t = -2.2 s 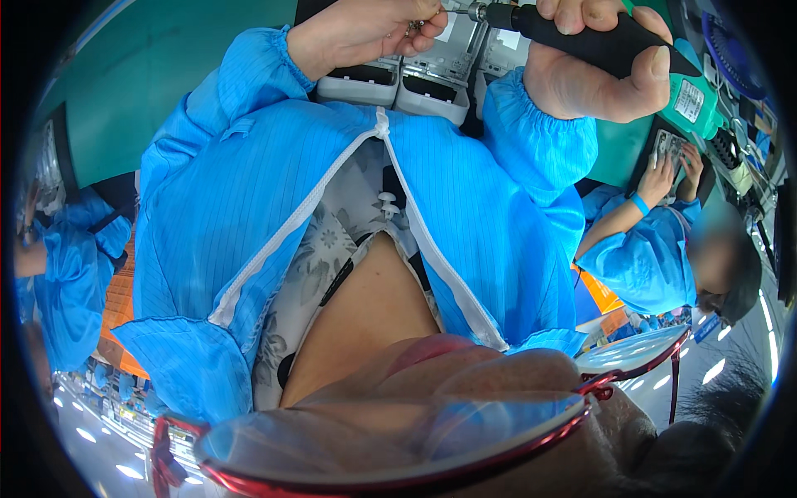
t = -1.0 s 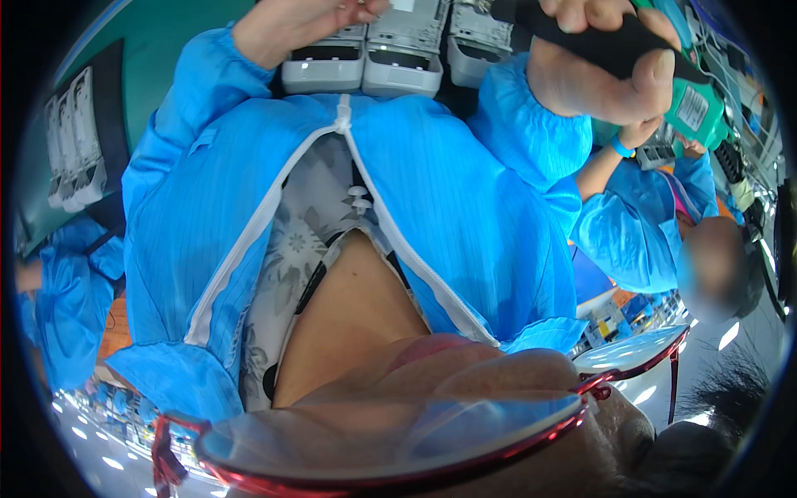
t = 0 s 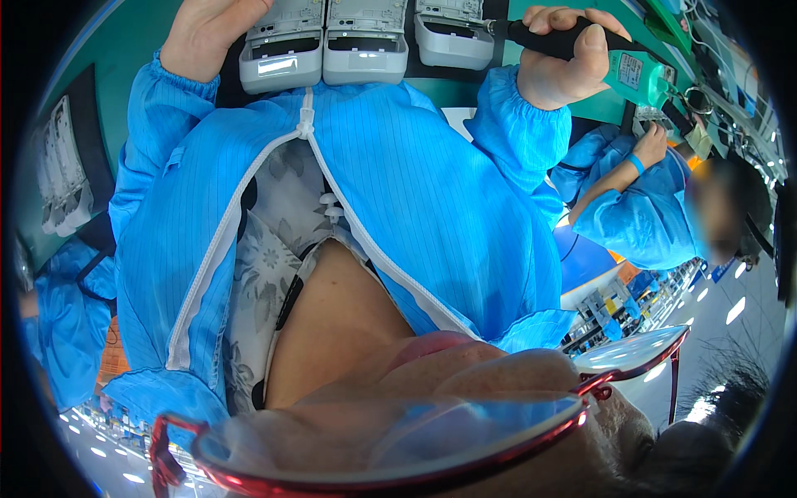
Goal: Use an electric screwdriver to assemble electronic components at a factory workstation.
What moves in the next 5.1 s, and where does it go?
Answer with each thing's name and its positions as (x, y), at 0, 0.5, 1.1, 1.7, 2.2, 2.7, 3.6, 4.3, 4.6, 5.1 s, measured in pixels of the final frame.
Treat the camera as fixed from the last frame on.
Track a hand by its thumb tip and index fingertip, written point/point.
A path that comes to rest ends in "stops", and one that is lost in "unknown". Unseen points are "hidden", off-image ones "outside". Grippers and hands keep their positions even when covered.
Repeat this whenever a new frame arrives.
black and green electric screwdriver: (583, 47) (581, 31) (613, 17) outside outside outside outside (529, 41) (533, 44) outside
right hand: (599, 32)/(598, 11) (606, 29)/(594, 4) (685, 53)/outside unknown

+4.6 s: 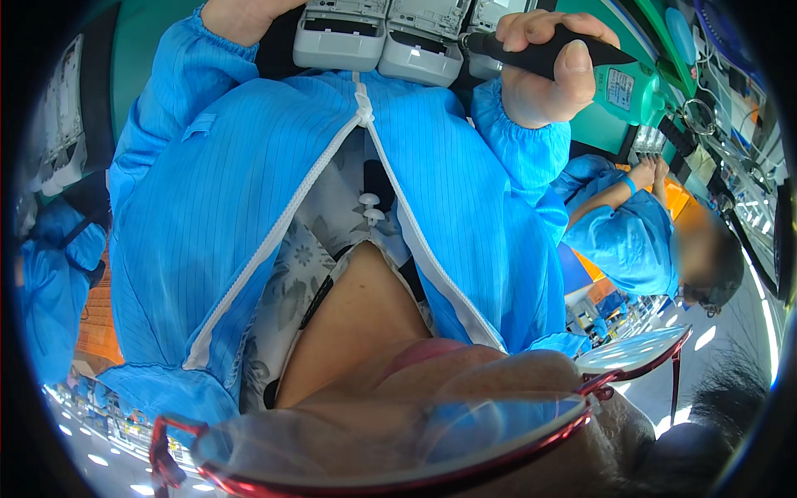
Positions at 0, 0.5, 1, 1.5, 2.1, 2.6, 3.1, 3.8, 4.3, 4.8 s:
black and green electric screwdriver: (567, 60) (525, 5) (564, 4) outside outside outside outside outside outside outside
right hand: (580, 60)/(579, 20) outside outside unknown

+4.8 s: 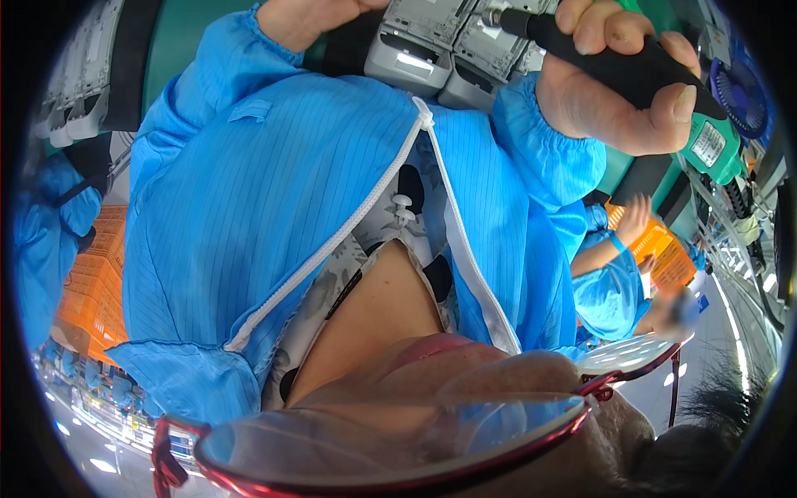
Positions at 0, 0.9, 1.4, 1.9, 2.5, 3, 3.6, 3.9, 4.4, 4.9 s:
black and green electric screwdriver: (625, 72) (545, 48) (525, 24) (590, 67) (595, 96) (648, 178) hidden hidden outside outside
grey plastic device housing: (418, 35) (418, 35) (418, 35) (418, 35) (418, 35) (495, 42) hidden hidden hidden hidden
grey plastic device housing: (483, 60) (483, 60) (483, 60) (483, 60) (517, 58) (547, 59) hidden hidden hidden hidden
grey plastic device housing: hidden hidden hidden hidden hidden hidden hidden hidden (39, 170) (200, 14)
grey plastic device housing: (92, 68) (92, 68) (92, 68) (92, 68) (92, 68) (92, 68) (92, 68) (92, 68) (125, 31) outside
left hand: outside outside outside outside (562, 30)/(549, 37) (552, 12)/(531, 14) (134, 61)/(132, 93) (114, 147)/(112, 149) (84, 146)/(83, 137) (126, 12)/(124, 4)
right hand: (705, 130)/(693, 46) (538, 49)/(539, 11) outside (593, 41)/(593, 30) (604, 77)/(603, 60) (688, 220)/(697, 169) unknown

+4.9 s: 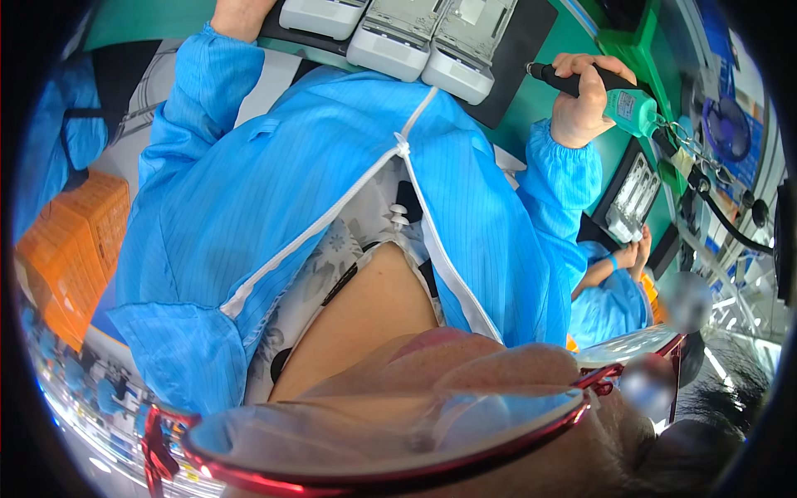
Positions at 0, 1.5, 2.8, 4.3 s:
black and green electric screwdriver: (595, 92) (634, 109) (660, 82) (656, 97)
grey plastic device housing: (324, 10) (417, 27) stops
grey plastic device housing: (398, 27) (472, 51) stops
grey plastic device housing: (470, 44) (524, 76) stops
left hand: outside outside/(486, 3) outside/(500, 15) (517, 8)/(503, 32)
right hand: (584, 69)/(604, 58) (665, 123)/(671, 100) (690, 96)/(691, 66) (675, 107)/(678, 75)

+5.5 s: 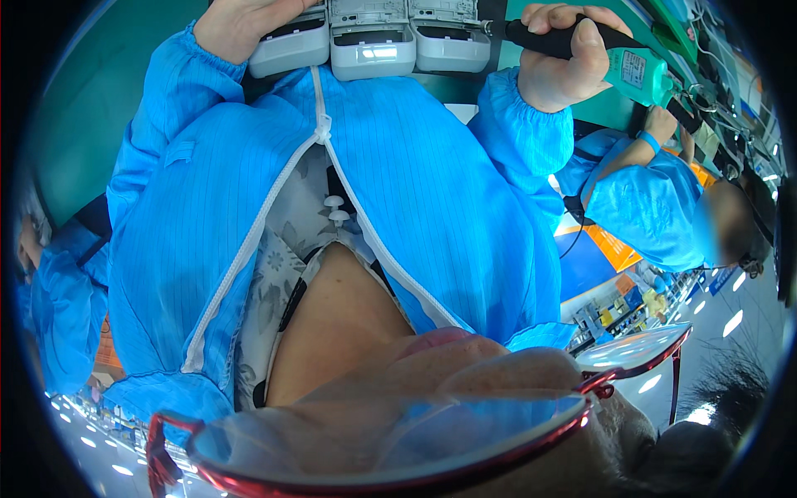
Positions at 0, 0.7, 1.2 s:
black and green electric screwdriver: (583, 52) (570, 13) outside
right hand: (590, 29)/(597, 8) outside outside

